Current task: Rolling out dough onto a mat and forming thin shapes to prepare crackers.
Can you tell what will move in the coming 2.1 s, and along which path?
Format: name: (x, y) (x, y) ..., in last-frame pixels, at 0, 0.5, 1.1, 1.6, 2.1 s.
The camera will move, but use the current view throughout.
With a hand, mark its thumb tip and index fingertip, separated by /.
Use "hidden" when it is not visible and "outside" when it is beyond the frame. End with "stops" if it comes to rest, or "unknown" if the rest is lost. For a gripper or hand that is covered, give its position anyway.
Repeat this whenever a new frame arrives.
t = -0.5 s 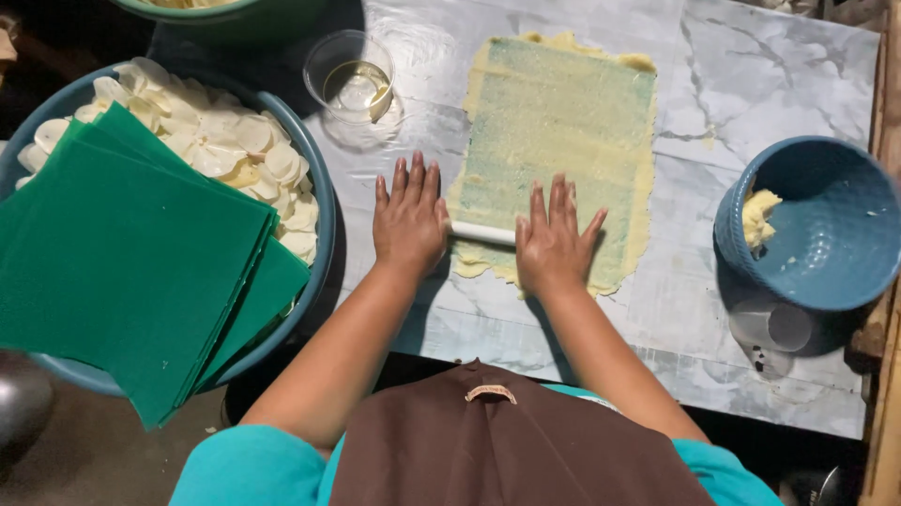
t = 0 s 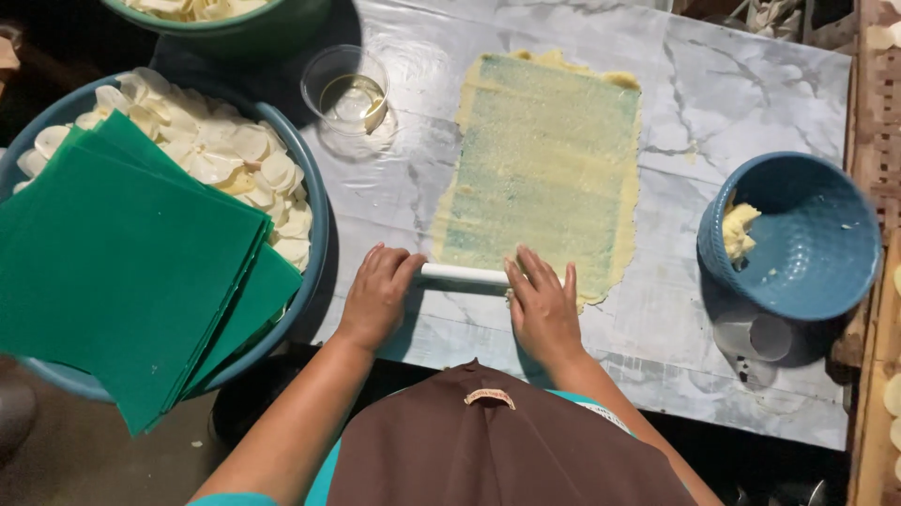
white rolling pin: (465, 274) (482, 209) (480, 218) (596, 221) (704, 268)
left hand: (406, 279)/(425, 254) (454, 168)/(441, 131) (449, 194)/(436, 155) (431, 219)/(408, 177) (434, 226)/(408, 183)
right hand: (509, 296)/(504, 261) (513, 197)/(539, 159) (500, 226)/(511, 197) (614, 295)/(626, 266) (685, 335)/(730, 313)

